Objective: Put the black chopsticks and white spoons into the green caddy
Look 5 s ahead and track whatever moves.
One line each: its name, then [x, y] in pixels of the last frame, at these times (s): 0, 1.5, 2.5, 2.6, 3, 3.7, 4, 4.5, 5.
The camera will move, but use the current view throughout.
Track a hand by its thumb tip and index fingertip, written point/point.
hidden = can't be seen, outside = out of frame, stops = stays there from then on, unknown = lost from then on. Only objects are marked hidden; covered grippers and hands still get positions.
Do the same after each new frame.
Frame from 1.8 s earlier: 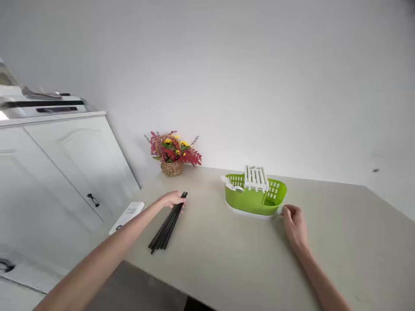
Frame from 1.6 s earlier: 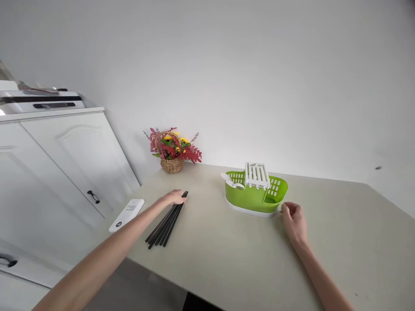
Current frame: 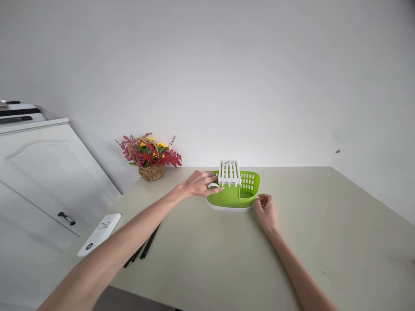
white spoons: [213, 184] [181, 170] [171, 225] stops
green caddy: [232, 189] [232, 189] [232, 189] [232, 189] [232, 189] [232, 189] [232, 189] [212, 181] [181, 179]
left hand: [221, 189]/[217, 187] [175, 150]/[178, 160] [188, 203]/[175, 212] [188, 204]/[177, 213] [188, 207]/[179, 213] [191, 178]/[192, 177] [247, 179]/[240, 163] [216, 171]/[220, 162] [178, 168]/[183, 161]

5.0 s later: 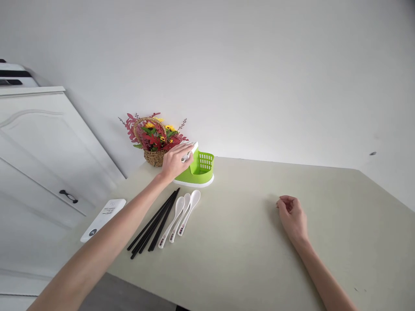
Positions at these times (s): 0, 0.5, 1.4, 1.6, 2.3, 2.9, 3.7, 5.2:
bunch of black chopsticks: [158, 220] [158, 220] [158, 220] [158, 220] [158, 220] [160, 218] hidden [262, 224]
left hand: [191, 154]/[196, 147] [187, 155]/[191, 147] [159, 237]/[162, 225] [165, 262]/[168, 275] [168, 264]/[170, 281] [159, 229]/[153, 216] unknown
right hand: [278, 201]/[280, 199] [278, 203]/[279, 199] [273, 229]/[273, 226] [276, 248]/[274, 244] [280, 263]/[279, 261] [279, 268]/[279, 261] [278, 271]/[276, 262] [244, 207]/[260, 232]

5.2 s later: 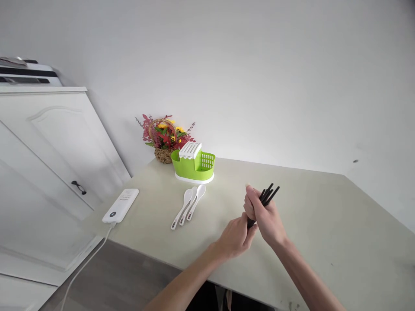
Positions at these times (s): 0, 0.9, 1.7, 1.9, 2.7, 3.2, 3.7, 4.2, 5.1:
bunch of black chopsticks: [259, 206] [247, 211] [248, 228] stops
left hand: [256, 226]/[256, 224] [253, 236]/[249, 220] [255, 243]/[249, 219] [258, 247]/[250, 219] [210, 209]/[210, 196] [194, 213]/[182, 215] [198, 208]/[188, 208] [195, 208]/[189, 210] [195, 207]/[195, 214]
right hand: [247, 187]/[258, 207] [242, 201]/[244, 211] [247, 206]/[249, 199] [248, 208]/[248, 201] [254, 209]/[253, 209] [255, 210]/[254, 212] [255, 211]/[255, 211] [256, 211]/[255, 211] [257, 209]/[256, 208]

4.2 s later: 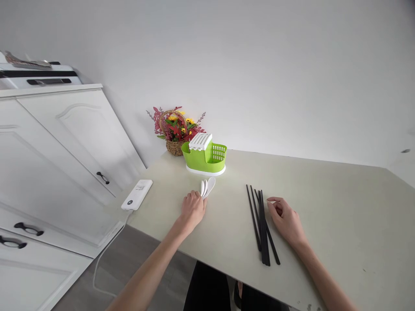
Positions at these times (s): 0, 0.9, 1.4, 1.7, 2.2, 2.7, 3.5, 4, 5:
white spoons: [205, 193] [204, 191] [236, 200] [240, 203] [266, 197] [299, 210] [295, 218] stops
left hand: [205, 198]/[199, 200] [205, 198]/[204, 205] [235, 210]/[233, 218] [243, 213]/[245, 218] [266, 224]/[269, 219] [305, 235]/[300, 232] [300, 228]/[293, 231] [298, 226]/[289, 228] [294, 228]/[289, 229]
right hand: [270, 204]/[268, 204] [271, 202]/[270, 201] [243, 183]/[244, 172] [245, 181]/[243, 179] [262, 195]/[263, 190] [303, 203]/[297, 204] [291, 200]/[292, 208] [294, 199]/[297, 209] [309, 209]/[310, 217]

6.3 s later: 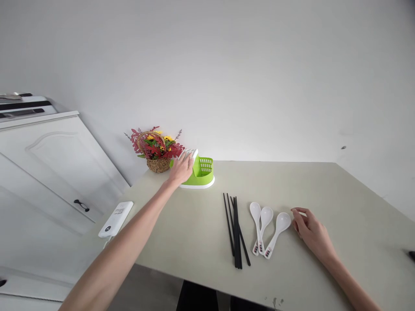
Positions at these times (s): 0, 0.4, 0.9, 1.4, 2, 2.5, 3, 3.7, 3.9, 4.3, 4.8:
green caddy: [194, 171] [235, 170] [254, 177] stops
pair of black chopsticks: hidden hidden hidden hidden hidden [229, 213] [216, 200] [214, 210] [214, 213] [225, 171] [239, 162]
left hand: [193, 159]/[194, 152] [241, 158]/[240, 153] [256, 163]/[258, 157] [236, 216]/[227, 218] [238, 227]/[232, 229] [230, 220]/[225, 230] [212, 214]/[210, 222] [211, 226]/[215, 230] [212, 227]/[216, 231] [212, 227]/[214, 219] [209, 224]/[213, 224]
right hand: [293, 212]/[292, 215] [294, 211]/[292, 214] [295, 211]/[292, 212] [296, 212]/[293, 213] [296, 212]/[293, 214] [298, 210]/[296, 211] [214, 198]/[216, 192] [197, 196]/[208, 205] [200, 193]/[208, 201] [232, 145]/[240, 151] [238, 142]/[243, 147]

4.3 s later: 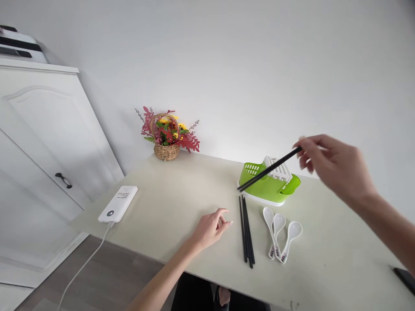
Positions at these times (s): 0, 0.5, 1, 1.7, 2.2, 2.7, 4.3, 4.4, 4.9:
pair of black chopsticks: [270, 168] [264, 163] [261, 161] stops
left hand: [232, 222]/[231, 215] [228, 220]/[230, 220] stops
right hand: [299, 142]/[294, 151] [272, 143]/[273, 149] [267, 142]/[271, 142] [255, 220]/[256, 222] [248, 220]/[249, 223] [248, 217]/[251, 223] [240, 215]/[242, 208] stops

